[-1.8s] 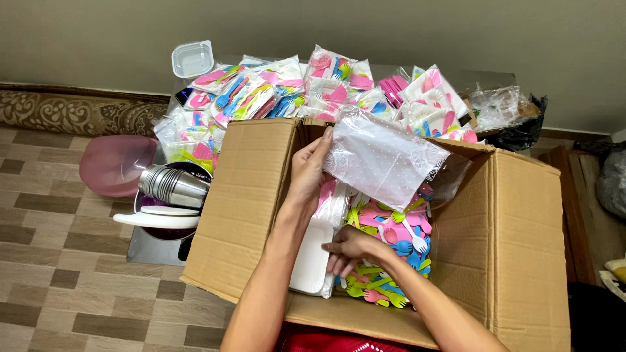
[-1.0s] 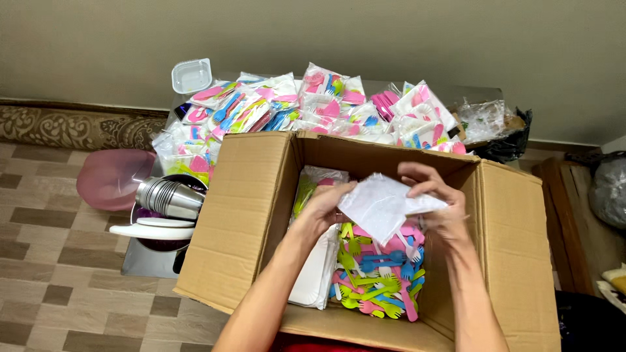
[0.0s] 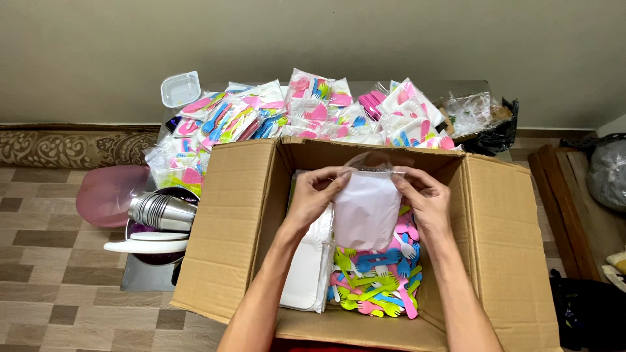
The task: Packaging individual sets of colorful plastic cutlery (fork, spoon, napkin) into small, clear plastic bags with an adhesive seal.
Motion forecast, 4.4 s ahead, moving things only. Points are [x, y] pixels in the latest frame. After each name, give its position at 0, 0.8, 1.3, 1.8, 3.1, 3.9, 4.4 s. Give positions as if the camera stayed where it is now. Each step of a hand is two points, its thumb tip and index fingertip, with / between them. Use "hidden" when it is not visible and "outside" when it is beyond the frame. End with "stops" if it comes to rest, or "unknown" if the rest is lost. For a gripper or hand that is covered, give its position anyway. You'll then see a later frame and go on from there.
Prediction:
clear plastic bag with white print: [367, 207] [364, 199] [367, 203] [359, 195] [356, 196] [342, 216] [310, 207]
left hand: [348, 175]/[350, 167] [337, 159]/[339, 170] [347, 169]/[347, 173] [342, 169]/[344, 169] [331, 158]/[325, 155] [341, 169]/[344, 167] [311, 160]/[315, 162]
right hand: [392, 176]/[397, 168] [398, 180]/[397, 174] [399, 177]/[399, 174] [401, 171]/[394, 177] [389, 181]/[397, 166] [381, 183]/[380, 182] [327, 236]/[332, 234]

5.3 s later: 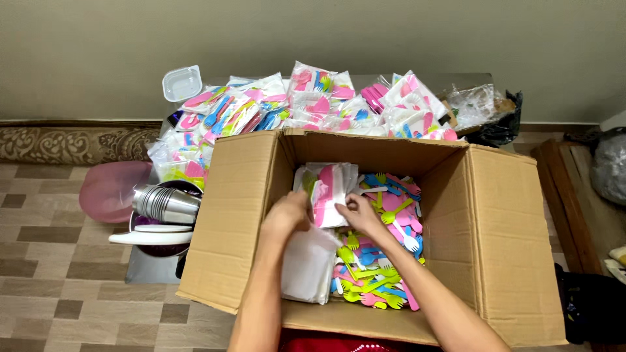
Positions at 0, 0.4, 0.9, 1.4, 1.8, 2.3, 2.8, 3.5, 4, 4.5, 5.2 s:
clear plastic cutlery bag: [328, 194] [326, 194] [330, 194] [337, 193] [339, 192] [329, 195] [353, 192] [381, 252] stops
white rectangular paper plate: [333, 196] [332, 196] [335, 196] [342, 192] [343, 192] [334, 195] [356, 191] [381, 247] stops
pink plastic cake knife: [324, 193] [326, 192] [328, 193] [335, 191] [344, 189] [332, 193] [355, 188] [372, 249] stops
bunch of green plastic forks: [309, 184] [310, 182] [313, 182] [322, 193] [329, 186] [316, 192] [338, 195] [374, 269] stops
stack of empty clear plastic bags: hidden hidden hidden hidden [311, 183] [311, 183] [311, 183] [330, 184] [322, 185] [320, 183] [317, 183]
left hand: [305, 228]/[310, 223] [309, 211]/[306, 207] [319, 195]/[315, 200] [317, 172]/[312, 188] [322, 195]/[311, 195] [306, 228]/[306, 229] [324, 211]/[310, 207] [339, 205]/[305, 177] [332, 201]/[310, 178] [327, 196]/[314, 186] [321, 192]/[316, 185]
right hand: [335, 208]/[344, 207] [338, 213]/[346, 202] [337, 211]/[367, 196] [350, 201]/[355, 202] [353, 196]/[352, 203] [344, 199]/[345, 204] [369, 190]/[377, 190] [357, 199]/[360, 193] [347, 203]/[351, 199] [338, 197]/[339, 199] [331, 198]/[333, 195]

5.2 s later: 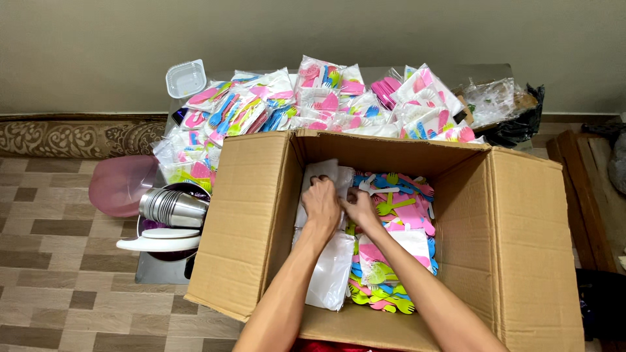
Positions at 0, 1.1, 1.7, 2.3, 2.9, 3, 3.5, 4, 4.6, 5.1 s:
clear plastic cutlery bag: [393, 257] [393, 257] [390, 259] [391, 218] [349, 188] [345, 187] [357, 194] [338, 194] [329, 194] [331, 198]
white rectangular paper plate: [394, 254] [394, 254] [390, 257] [394, 220] [349, 189] [345, 188] [357, 195] [338, 195] [328, 195] [331, 198]
pink plastic cake knife: [378, 252] hidden [387, 256] [392, 213] hidden hidden hidden hidden hidden hidden
bunch of green plastic forks: [381, 273] [381, 273] [388, 275] [370, 215] hidden hidden hidden hidden hidden hidden
left hand: [330, 195]/[324, 187] [337, 215]/[333, 209] [333, 242]/[330, 237] [363, 195]/[357, 194] [352, 168]/[352, 174] [347, 167]/[346, 174] [374, 179]/[360, 177] [332, 172]/[343, 183] [324, 172]/[330, 181] [326, 170]/[328, 177]
right hand: [340, 199]/[342, 196] [335, 246]/[345, 252] [376, 251]/[381, 234] [405, 200]/[406, 192] [361, 206]/[355, 195] [353, 210]/[349, 196] [355, 203]/[356, 200] [367, 198]/[365, 203] [359, 210]/[356, 215] [343, 241]/[337, 237]

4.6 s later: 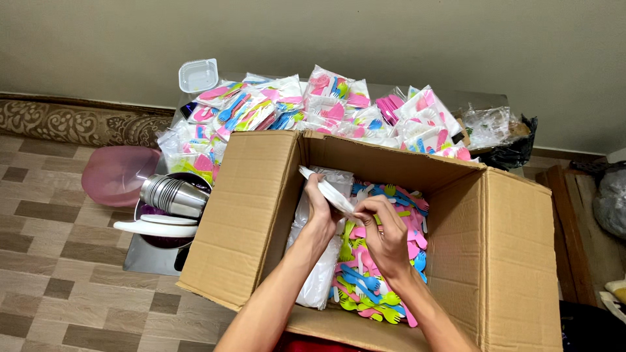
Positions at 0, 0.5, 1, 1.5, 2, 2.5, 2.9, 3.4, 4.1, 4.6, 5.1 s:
clear plastic cutlery bag: [330, 193] [333, 195] [339, 195] [347, 193] [403, 191] [418, 204] [406, 201] [386, 208] [406, 219] [394, 221] [347, 124]
white rectangular paper plate: [330, 193] [333, 194] [339, 194] [347, 191] [405, 187] [425, 200] [472, 224] [462, 257] [466, 250] [461, 243] [367, 214]
pink plastic cake knife: hidden hidden hidden hidden [395, 194] [413, 207] [448, 231] [403, 236] hidden hidden hidden
bunch of green plastic forks: hidden hidden hidden hidden [387, 206] [401, 218] [397, 220] [369, 217] [408, 250] hidden hidden
left hand: [325, 174]/[330, 185] [328, 172]/[328, 181] [335, 170]/[340, 182] [335, 169]/[340, 186] [362, 173]/[361, 174] [371, 182]/[372, 183] [359, 176]/[362, 192] [345, 169]/[346, 180] [400, 190]/[396, 194] [380, 182]/[379, 192] [300, 136]/[303, 124]
right hand: [358, 208]/[356, 212] [342, 232]/[338, 227] [365, 211]/[364, 210] [363, 212]/[367, 205] [435, 200]/[436, 199] [460, 215]/[462, 218] [498, 235]/[501, 237] [484, 272]/[485, 285] [478, 272]/[485, 271] [473, 269]/[498, 253] [391, 242]/[389, 232]

